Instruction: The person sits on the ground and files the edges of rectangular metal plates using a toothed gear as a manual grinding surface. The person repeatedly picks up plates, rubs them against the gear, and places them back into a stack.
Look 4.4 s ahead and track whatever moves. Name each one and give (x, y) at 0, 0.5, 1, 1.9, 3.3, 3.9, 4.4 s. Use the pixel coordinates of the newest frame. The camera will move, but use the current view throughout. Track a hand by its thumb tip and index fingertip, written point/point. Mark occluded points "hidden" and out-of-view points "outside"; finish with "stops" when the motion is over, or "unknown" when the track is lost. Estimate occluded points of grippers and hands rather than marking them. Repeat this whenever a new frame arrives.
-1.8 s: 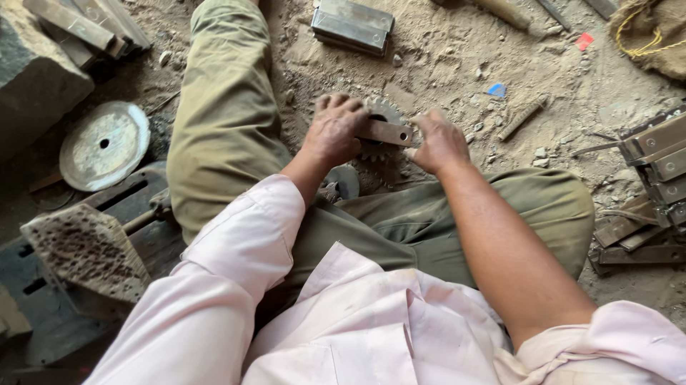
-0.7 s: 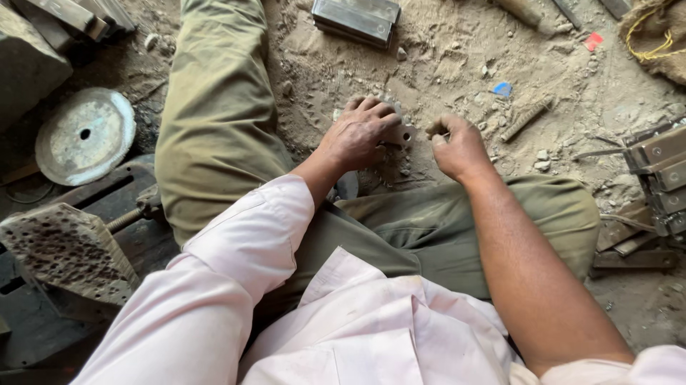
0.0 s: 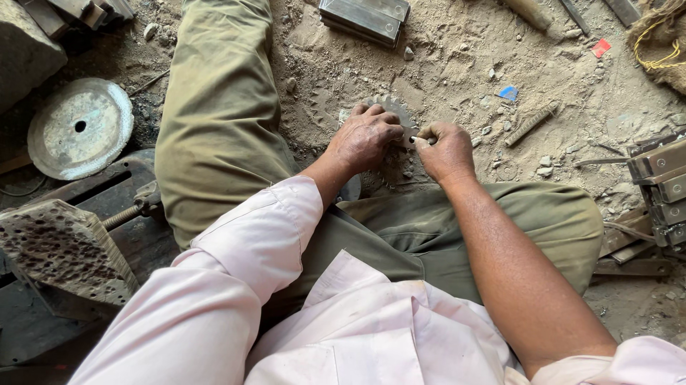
small white chalk piece: (416, 140) (414, 140) hidden hidden hidden hidden (443, 97)
left hand: (384, 143)/(402, 136) (381, 143)/(400, 139) (387, 144)/(402, 135) (385, 149)/(398, 138) (384, 150)/(400, 139) (383, 159)/(398, 141) (334, 34)/(333, 22)
right hand: (419, 142)/(419, 142) (416, 143)/(414, 140) (420, 136)/(418, 146) (413, 149)/(412, 152) (415, 128)/(417, 143) (419, 138)/(422, 145) (423, 117)/(433, 96)

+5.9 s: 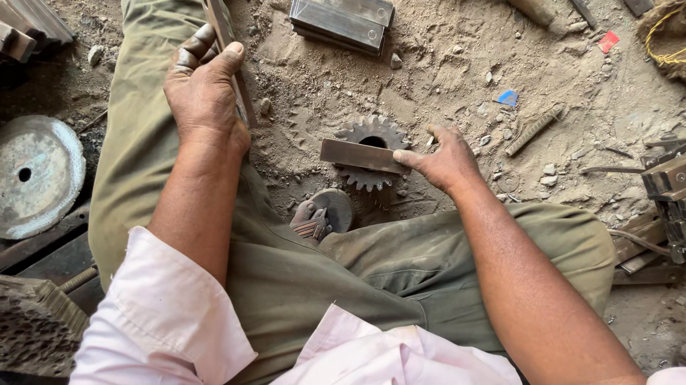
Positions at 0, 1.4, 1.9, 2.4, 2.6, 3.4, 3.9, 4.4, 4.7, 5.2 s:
brown metal plate with a hole: (229, 59) (249, 48) (269, 53) (335, 110) (332, 135) (317, 154) (317, 156) (323, 155) stops
plain steel plate: (364, 156) (320, 4) (361, 12) stops
small white chalk piece: (431, 141) hidden hidden outside hidden hidden hidden hidden hidden (675, 241)
left hand: (237, 46)/(215, 25) (260, 47)/(242, 27) (282, 56)/(266, 37) (344, 115)/(339, 96) (336, 144)/(330, 121) (324, 156)/(318, 134) (325, 157)/(319, 137) (332, 157)/(328, 137) stops
right hand: (391, 161)/(432, 123) (343, 40)/(341, 22) (497, 99)/(513, 80) outside outside (680, 226)/(677, 238) (676, 216)/(677, 229) (663, 212)/(672, 223) (653, 228)/(663, 235) (645, 230)/(679, 234)

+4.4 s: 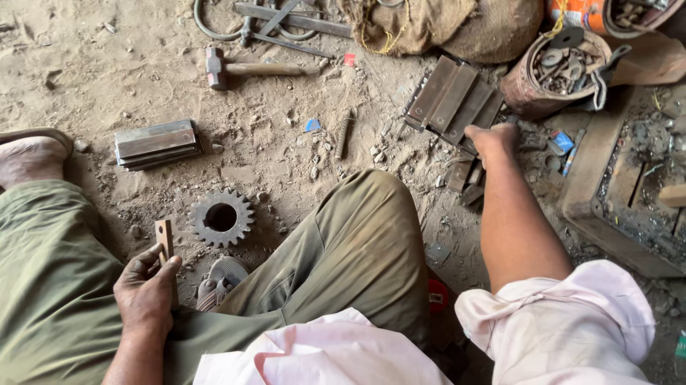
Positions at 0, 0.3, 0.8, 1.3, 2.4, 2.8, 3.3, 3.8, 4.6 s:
brown metal plate with a hole: (167, 260) (171, 261) (168, 259) (168, 256) (140, 250) (175, 234) (208, 219) (213, 227) (197, 235)
plain steel plate: (486, 115) (488, 129) (485, 125) (494, 129) (195, 213) (193, 217) (191, 223) stops
grey metal plate with a hole: hidden hidden hidden hidden hidden hidden (475, 188) (475, 188) (460, 204)
small white chalk piece: hidden hidden (489, 146) hidden (217, 197) hidden hidden hidden hidden
left hand: (175, 257)/(165, 245) (176, 257)/(166, 245) (176, 257)/(163, 245) (176, 254)/(164, 243) (156, 257)/(141, 246) (178, 252)/(167, 237) (209, 236)/(215, 224) (209, 245)/(216, 224) (201, 250)/(203, 231)
right hand: (469, 131)/(483, 134) (473, 146)/(490, 145) (464, 152)/(491, 139) (492, 139)/(493, 142) (224, 211)/(230, 207) (233, 223)/(228, 223) (402, 162)/(409, 155) (457, 201)/(468, 205) (448, 221)/(476, 219)

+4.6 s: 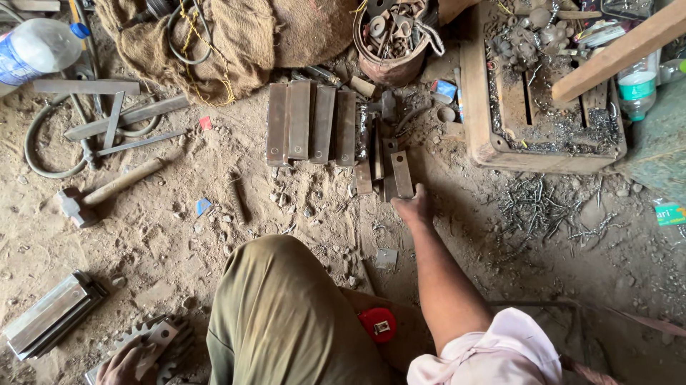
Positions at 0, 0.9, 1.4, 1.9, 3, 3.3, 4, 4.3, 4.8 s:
brown metal plate with a hole: (150, 349) (149, 348) (144, 349) (147, 352) (149, 346) (151, 345) (150, 344) (157, 350) (167, 362)
dark metal plate with a hole: hidden hidden hidden hidden (387, 160) (386, 159) (394, 175) (396, 155) (130, 239)
grey metal plate with a hole: (402, 174) (408, 166) (424, 163) (417, 175) stops
dark metal plate with a hole: (376, 152) (376, 152) (376, 152) (379, 153) (402, 153) stops
left hand: (162, 359)/(154, 341) (155, 366)/(149, 345) (154, 364)/(148, 348) (152, 371)/(146, 345) (154, 364)/(148, 340) (157, 360)/(152, 340) (154, 357)/(152, 338) (180, 363)/(178, 334) (177, 374)/(180, 364)
right hand: (394, 200)/(420, 182) (400, 189)/(414, 174) (412, 186)/(429, 170) (379, 170)/(387, 164) (381, 179)/(396, 170) (378, 186)/(386, 178) (403, 195)/(401, 178) (402, 182)/(402, 178) (154, 267)/(128, 240)

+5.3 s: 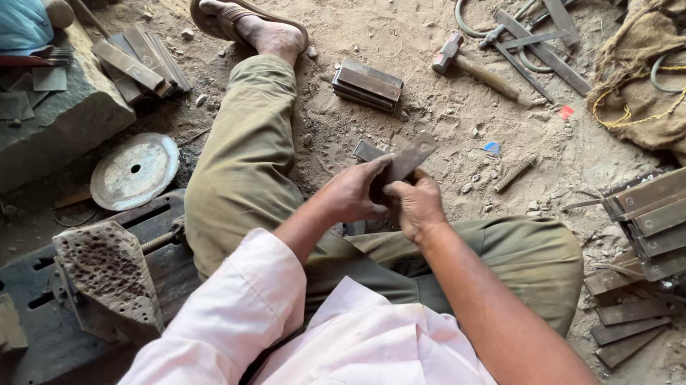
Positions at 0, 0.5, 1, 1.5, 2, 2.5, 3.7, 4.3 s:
dark metal plate with a hole: (405, 163) (367, 168) (387, 183) (381, 183) stops
left hand: (382, 211)/(386, 160) (351, 185)/(362, 161) (370, 196)/(385, 174) (361, 193)/(380, 175) (364, 194)/(383, 176) (365, 193)/(383, 176) (341, 191)/(351, 164) (350, 183)/(354, 175)
right hand: (387, 185)/(391, 169) (426, 192)/(434, 182) (412, 213)/(418, 202) (403, 212)/(410, 199) (410, 203)/(421, 188) (405, 201)/(408, 186) (410, 204)/(418, 185) (406, 201)/(408, 183)

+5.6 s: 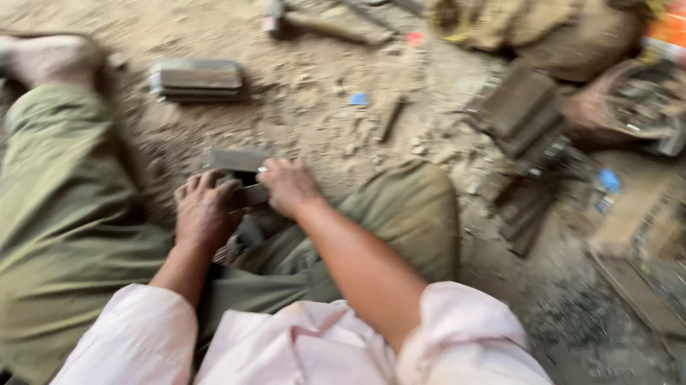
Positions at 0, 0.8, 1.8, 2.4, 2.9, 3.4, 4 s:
brown metal plate with a hole: hidden (239, 199) (504, 243) (499, 193) hidden hidden hidden
dark metal plate with a hole: (244, 197) (174, 185) (213, 190) (219, 198) (210, 214) (219, 205) (338, 177)
dark metal plate with a hole: (520, 202) (520, 202) (520, 202) (512, 199) (506, 196) (495, 211) (517, 235)
left hand: (243, 214)/(240, 185) (190, 205)/(165, 190) (220, 212)/(196, 192) (236, 200)/(221, 182) (207, 215)/(196, 193) (212, 230)/(205, 205) (337, 205)/(325, 191)
right hand: (280, 190)/(268, 183) (272, 188)/(272, 190) (514, 230)/(505, 236) (460, 203)/(459, 210) (497, 193)/(516, 203) (519, 204)/(523, 210) (555, 233)/(551, 231)

